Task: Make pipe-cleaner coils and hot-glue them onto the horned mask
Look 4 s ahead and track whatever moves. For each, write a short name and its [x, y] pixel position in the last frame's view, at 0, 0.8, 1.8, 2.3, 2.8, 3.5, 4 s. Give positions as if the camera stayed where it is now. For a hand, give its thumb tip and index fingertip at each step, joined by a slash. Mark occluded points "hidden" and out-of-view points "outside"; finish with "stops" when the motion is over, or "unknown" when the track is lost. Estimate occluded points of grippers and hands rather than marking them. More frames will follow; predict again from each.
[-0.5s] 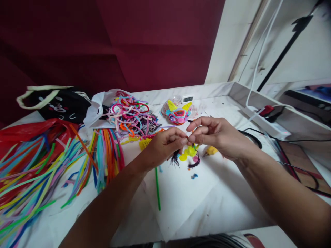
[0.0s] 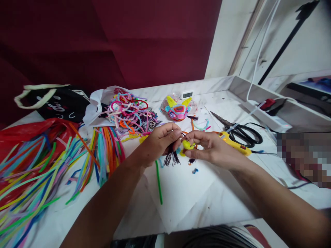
green pipe-cleaner coil: [194, 146] [203, 147] [205, 151] [197, 157] [198, 150] [193, 153] [190, 148]
dark purple tassel: [171, 155] [177, 157] hidden hidden hidden [175, 163] [174, 158]
dark purple tassel with loop: [192, 161] [198, 154] [196, 155] [197, 159] [199, 163] [183, 172] [188, 167]
yellow pipe-cleaner coil: [188, 145] [200, 135] [195, 135] [194, 141] [198, 132] [188, 136] [186, 134]
left hand: [185, 131]/[180, 140] [188, 136]/[184, 145] [186, 138]/[191, 141] [190, 139]/[190, 145] [186, 136]/[185, 137] [197, 143]/[195, 145] [193, 137]/[185, 134]
right hand: [185, 156]/[184, 147] [194, 135]/[195, 142] [194, 136]/[192, 132] [190, 145]/[189, 139] [192, 135]/[194, 138] [186, 136]/[190, 137] [193, 148]/[192, 142]

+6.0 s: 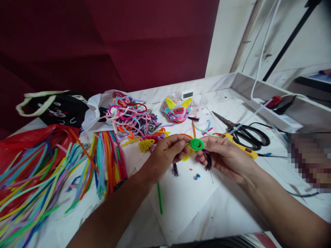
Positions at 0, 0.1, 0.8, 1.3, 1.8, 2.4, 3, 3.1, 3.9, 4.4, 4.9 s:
green pipe-cleaner coil: [197, 145] [199, 145] [206, 144] [202, 137] [203, 153] [205, 151] [203, 150] [202, 149] [199, 153] [201, 154] [194, 145]
dark purple tassel: [175, 169] [174, 167] [175, 170] [177, 171] [129, 162] [129, 158] stops
dark purple tassel with loop: [208, 161] [210, 159] [214, 165] [218, 168] [224, 167] [232, 167] [228, 162] [226, 161] [222, 155] [220, 151] [221, 158]
left hand: [190, 142]/[192, 143] [189, 143]/[191, 142] [183, 138]/[182, 145] [187, 137]/[186, 145] [136, 137]/[137, 141] [208, 153]/[203, 146] [206, 151]/[206, 147] [205, 150]/[207, 147] [203, 152]/[202, 149] [201, 153]/[201, 154] [194, 143]/[195, 146]
right hand: [199, 145]/[198, 145] [201, 143]/[200, 144] [210, 143]/[209, 143] [201, 147]/[202, 150] [210, 156]/[208, 156] [210, 149]/[208, 153] [212, 142]/[211, 146] [211, 142]/[210, 145] [207, 153]/[205, 153] [205, 153]/[208, 157] [206, 162]/[206, 166]

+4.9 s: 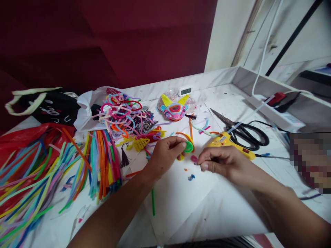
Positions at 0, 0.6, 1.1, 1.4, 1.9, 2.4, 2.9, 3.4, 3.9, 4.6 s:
green pipe-cleaner coil: [188, 147] [192, 152] [194, 149] [194, 150] [194, 152] [194, 150] [196, 154] [192, 146] [196, 133] [199, 138]
dark purple tassel with loop: [216, 161] [203, 167] stops
left hand: [188, 144]/[189, 147] [192, 151]/[192, 148] [191, 148]/[192, 152] [193, 149]/[192, 157] [190, 152]/[189, 161] [188, 151]/[190, 155] [189, 153]/[202, 152] [195, 145]/[192, 146] [196, 130]/[192, 135] [197, 135]/[195, 142]
right hand: [199, 165]/[200, 169] [194, 152]/[195, 149] [192, 151]/[197, 148] [195, 148]/[198, 151] [193, 153]/[192, 159] [195, 150]/[196, 153] [200, 151]/[199, 156] [196, 163]/[195, 148] [199, 141]/[199, 136] [199, 143]/[202, 141]

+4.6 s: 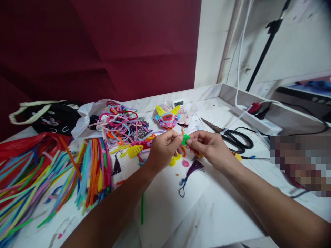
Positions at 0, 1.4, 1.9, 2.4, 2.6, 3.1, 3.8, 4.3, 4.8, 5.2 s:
green pipe-cleaner coil: [186, 140] [184, 139] [185, 139] [186, 140] [184, 137] [186, 140] [185, 126] [167, 103] stops
left hand: [184, 137]/[182, 144] [183, 137]/[181, 141] [183, 138]/[183, 143] [184, 139]/[184, 143] [187, 140]/[184, 140] [188, 142]/[184, 142] [185, 126]/[183, 132] [170, 109]/[168, 110] [166, 106]/[166, 107] [167, 104]/[166, 108]
right hand: [184, 142]/[189, 142] [184, 147]/[187, 144] [184, 141]/[189, 146] [184, 143]/[189, 148] [185, 140]/[187, 145] [184, 140]/[189, 142] [188, 125]/[189, 129] [168, 100]/[170, 105] [168, 98]/[171, 104] [174, 103]/[173, 105]

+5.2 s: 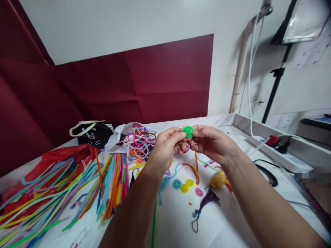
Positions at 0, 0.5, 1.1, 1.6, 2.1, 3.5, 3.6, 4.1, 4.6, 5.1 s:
green pipe-cleaner coil: [188, 132] [190, 129] [192, 132] [191, 130] [191, 130] [195, 136] [194, 135] [194, 137] [188, 134] [187, 130]
left hand: [187, 134]/[186, 136] [186, 129]/[188, 135] [194, 136]/[192, 136] [195, 136]/[189, 134] [191, 136]/[189, 135] [189, 135]/[193, 135] [189, 135]/[193, 134] [187, 137]/[192, 138] [183, 134]/[186, 136] [181, 133]/[182, 130]
right hand: [193, 134]/[192, 134] [191, 131]/[194, 134] [194, 127]/[197, 135] [195, 127]/[197, 132] [192, 132]/[191, 130] [193, 138]/[189, 133] [193, 138]/[190, 133] [195, 141]/[193, 141] [189, 135]/[191, 133] [187, 134]/[188, 139]

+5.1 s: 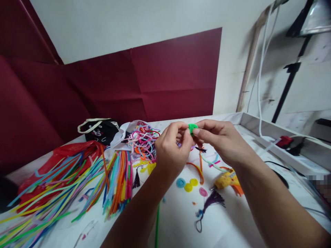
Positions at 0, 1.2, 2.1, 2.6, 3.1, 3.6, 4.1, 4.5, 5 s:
green pipe-cleaner coil: [193, 129] [194, 134] [192, 133] [190, 131] [189, 131] [194, 137] [198, 130] [196, 130] [195, 131]
left hand: [186, 131]/[188, 129] [190, 132]/[192, 136] [188, 135]/[190, 138] [182, 131]/[185, 134] [181, 130]/[186, 129] [192, 132]/[193, 134] [194, 131]/[194, 132] [197, 132]/[192, 132] [193, 130]/[191, 132]
right hand: [192, 133]/[194, 138] [195, 136]/[196, 145] [195, 138]/[195, 145] [192, 133]/[191, 140] [189, 134]/[191, 139] [193, 135]/[191, 137] [197, 127]/[201, 131] [197, 126]/[197, 128] [192, 135]/[193, 133]

